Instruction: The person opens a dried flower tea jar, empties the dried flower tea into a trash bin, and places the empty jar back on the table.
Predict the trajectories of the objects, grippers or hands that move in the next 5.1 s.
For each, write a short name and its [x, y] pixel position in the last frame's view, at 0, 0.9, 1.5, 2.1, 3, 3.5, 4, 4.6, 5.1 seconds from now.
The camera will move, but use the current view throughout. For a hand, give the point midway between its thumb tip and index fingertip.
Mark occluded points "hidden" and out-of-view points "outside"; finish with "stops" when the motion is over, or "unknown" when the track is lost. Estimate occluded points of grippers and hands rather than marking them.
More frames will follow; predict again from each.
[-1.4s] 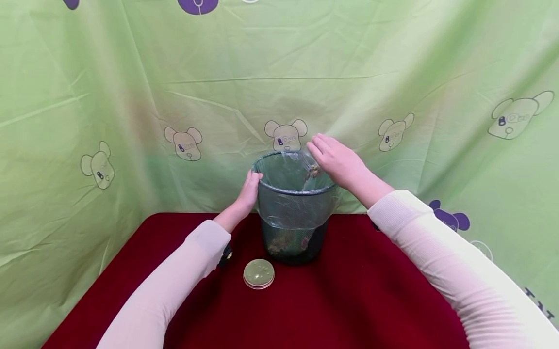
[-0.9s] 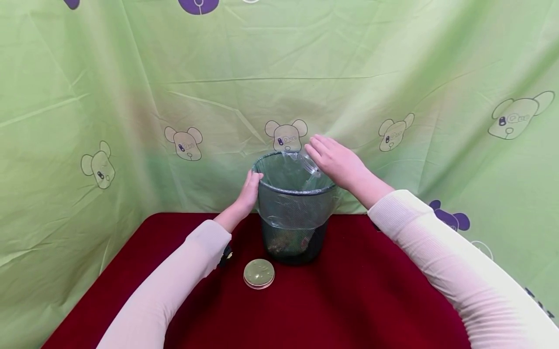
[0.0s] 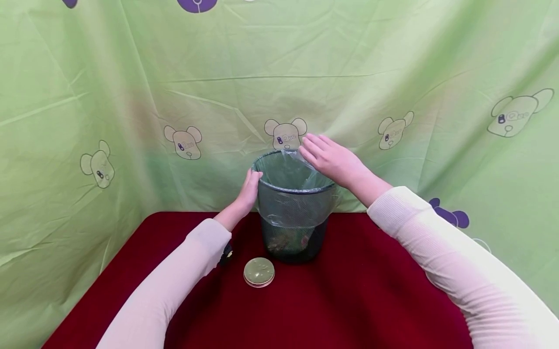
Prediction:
short clear plastic jar: [314, 154] [311, 152] [310, 150] [309, 150] [309, 150] [309, 149] [312, 148] [322, 141] [337, 136]
right hand: [315, 151] [308, 156] [307, 162] [307, 164] [307, 163] [307, 161] [314, 147] [340, 131] [351, 135]

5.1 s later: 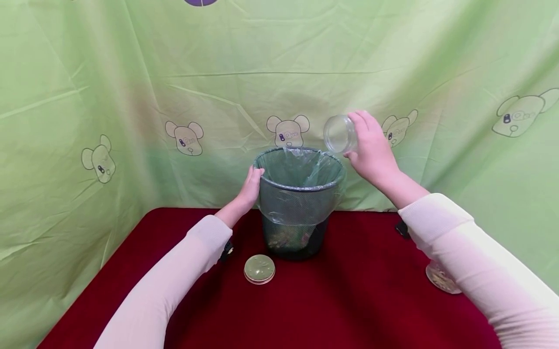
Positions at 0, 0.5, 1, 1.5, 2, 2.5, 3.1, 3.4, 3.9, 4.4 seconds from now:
short clear plastic jar: [341, 134] [360, 141] [372, 159] [372, 175] [367, 193] [360, 212] [348, 233] [344, 241] [340, 248] [339, 250]
right hand: [355, 133] [371, 142] [380, 160] [381, 177] [374, 195] [368, 214] [353, 238] [350, 245] [346, 253] [349, 254]

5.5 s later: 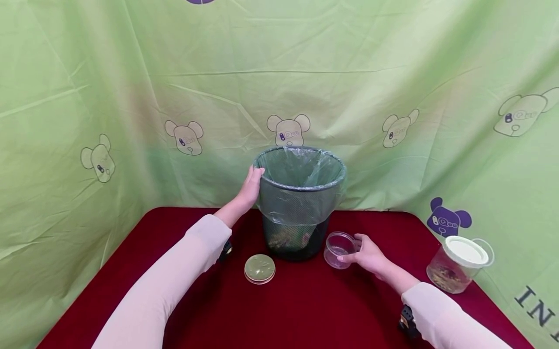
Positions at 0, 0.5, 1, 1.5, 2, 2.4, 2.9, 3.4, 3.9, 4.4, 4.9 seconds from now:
right hand: [355, 247] [365, 233] [393, 221] [431, 214] [464, 220] [482, 231] [481, 248] [468, 254] [465, 256] [462, 260] [458, 260]

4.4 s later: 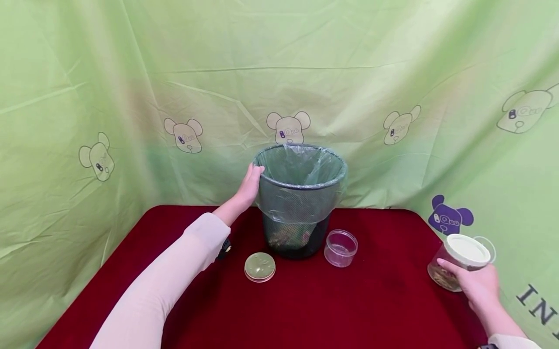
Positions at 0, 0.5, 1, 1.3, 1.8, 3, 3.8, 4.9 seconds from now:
tall clear jar of dried flower tea: [455, 266] [449, 265] [434, 262] [420, 262] [396, 264] [349, 272] [325, 275] [302, 274]
white screw lid: [467, 249] [461, 249] [444, 245] [429, 245] [403, 247] [354, 253] [327, 257] [304, 256]
left hand: [265, 162] [265, 162] [265, 162] [264, 161] [263, 160] [250, 176] [261, 215] [295, 253]
right hand: [464, 258] [459, 258] [442, 255] [427, 256] [403, 259] [355, 265] [329, 267] [304, 269]

